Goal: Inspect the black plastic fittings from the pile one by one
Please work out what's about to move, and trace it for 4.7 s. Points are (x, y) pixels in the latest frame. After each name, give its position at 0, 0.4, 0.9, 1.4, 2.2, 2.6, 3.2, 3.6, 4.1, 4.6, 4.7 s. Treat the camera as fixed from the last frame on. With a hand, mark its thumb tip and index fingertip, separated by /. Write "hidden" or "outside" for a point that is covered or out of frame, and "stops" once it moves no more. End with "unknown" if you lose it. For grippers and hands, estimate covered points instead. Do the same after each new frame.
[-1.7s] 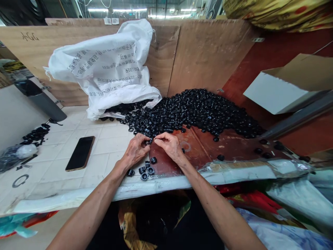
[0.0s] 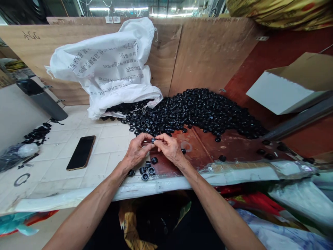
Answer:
black plastic fitting: (153, 140) (154, 141) (154, 142) (154, 141) (153, 143) (151, 156) hidden hidden hidden hidden hidden
small bunch of black fittings: (145, 169) (145, 169) (145, 169) (145, 169) (145, 169) (145, 169) (153, 175) (159, 187) hidden hidden hidden
left hand: (155, 145)/(153, 141) (155, 145)/(153, 141) (156, 146)/(154, 142) (154, 145)/(152, 141) (154, 148)/(153, 144) (149, 161)/(153, 157) (153, 171)/(156, 166) (157, 183)/(157, 181) (154, 183)/(155, 183) (143, 136)/(134, 128) (141, 129)/(132, 123)
right hand: (155, 142)/(155, 141) (157, 140)/(156, 141) (157, 140)/(155, 138) (158, 139)/(159, 148) (156, 144)/(156, 145) (153, 153)/(157, 158) (155, 170)/(151, 166) (159, 195)/(155, 177) (190, 173)/(189, 166) (173, 154)/(189, 139) (168, 151)/(184, 136)

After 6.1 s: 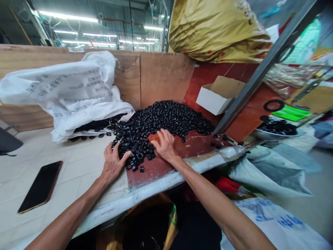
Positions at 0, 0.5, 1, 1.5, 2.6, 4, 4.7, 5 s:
few black plastic fittings: hidden hidden hidden hidden (135, 175) (135, 224) (141, 234) (144, 231)
left hand: (128, 151)/(120, 143) (132, 153)/(122, 142) (134, 154)/(125, 145) (130, 154)/(127, 151) (132, 180)/(133, 172) (134, 229)/(137, 218) (141, 239)/(143, 228) (143, 238)/(144, 228)
right hand: (153, 141)/(158, 132) (173, 125)/(179, 123) (152, 132)/(154, 129) (143, 174)/(145, 150) (142, 174)/(138, 172) (139, 218)/(141, 229) (146, 234)/(144, 238) (148, 232)/(148, 238)

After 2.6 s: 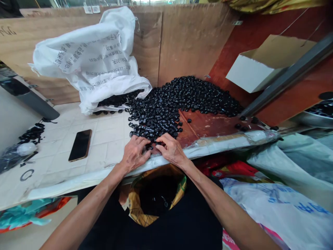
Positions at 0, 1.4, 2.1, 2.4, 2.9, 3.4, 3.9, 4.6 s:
few black plastic fittings: (152, 146) (153, 180) (158, 187) (161, 186) (160, 187) (161, 189) hidden hidden
left hand: (150, 149)/(151, 143) (153, 183)/(155, 176) (158, 191)/(159, 184) (160, 190)/(160, 185) (161, 192)/(160, 186) (161, 193)/(161, 188) (158, 206)/(165, 197) (142, 150)/(144, 150)
right hand: (158, 145)/(155, 143) (157, 176)/(159, 184) (163, 188)/(161, 191) (164, 187)/(163, 191) (164, 189)/(163, 189) (163, 192)/(163, 191) (163, 191)/(165, 199) (166, 150)/(166, 148)

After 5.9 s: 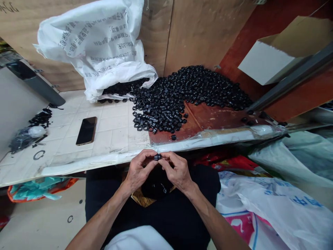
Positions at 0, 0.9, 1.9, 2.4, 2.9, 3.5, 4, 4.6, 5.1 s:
few black plastic fittings: (158, 157) (160, 162) (160, 175) (160, 180) (159, 177) hidden hidden hidden hidden
few black plastic fittings: hidden hidden hidden hidden hidden hidden (156, 136) (168, 135) (173, 134)
left hand: (156, 161)/(156, 156) (159, 166)/(160, 162) (155, 188)/(164, 184) (154, 184)/(162, 179) (156, 178)/(161, 175) (155, 146)/(157, 139) (155, 138)/(157, 135) (165, 138)/(168, 134) (172, 135)/(172, 132)
right hand: (160, 159)/(160, 161) (164, 164)/(163, 164) (160, 180)/(161, 184) (159, 174)/(161, 179) (160, 173)/(161, 178) (176, 147)/(173, 141) (169, 136)/(168, 134) (171, 137)/(171, 133) (178, 136)/(178, 134)

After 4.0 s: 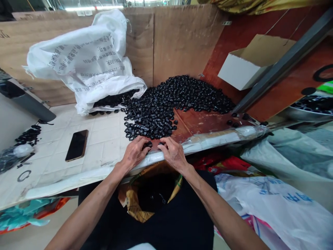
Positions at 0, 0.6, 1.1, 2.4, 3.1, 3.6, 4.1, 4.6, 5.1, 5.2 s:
few black plastic fittings: (149, 144) (160, 143) (165, 142) (156, 170) (157, 176) (157, 176) stops
left hand: (147, 147)/(149, 144) (157, 146)/(160, 142) (164, 143)/(164, 140) (155, 173)/(156, 167) (157, 179)/(158, 173) (157, 180)/(157, 175) stops
right hand: (161, 145)/(159, 143) (163, 145)/(162, 141) (169, 143)/(169, 141) (161, 172)/(156, 166) (162, 172)/(161, 178) (161, 177)/(157, 173) (162, 178)/(158, 174) (162, 179)/(163, 185) (161, 179)/(160, 179) (161, 179)/(158, 179)

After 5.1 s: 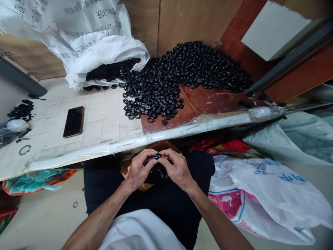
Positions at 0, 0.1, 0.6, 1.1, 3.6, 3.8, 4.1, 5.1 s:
black plastic fitting: hidden hidden hidden hidden hidden hidden (145, 164) (151, 172)
left hand: (156, 160)/(158, 155) (156, 160)/(156, 155) (156, 161)/(155, 156) (158, 163)/(159, 158) (131, 157)/(129, 155) (135, 161)/(133, 159) (145, 166)/(146, 162) (151, 176)/(152, 170)

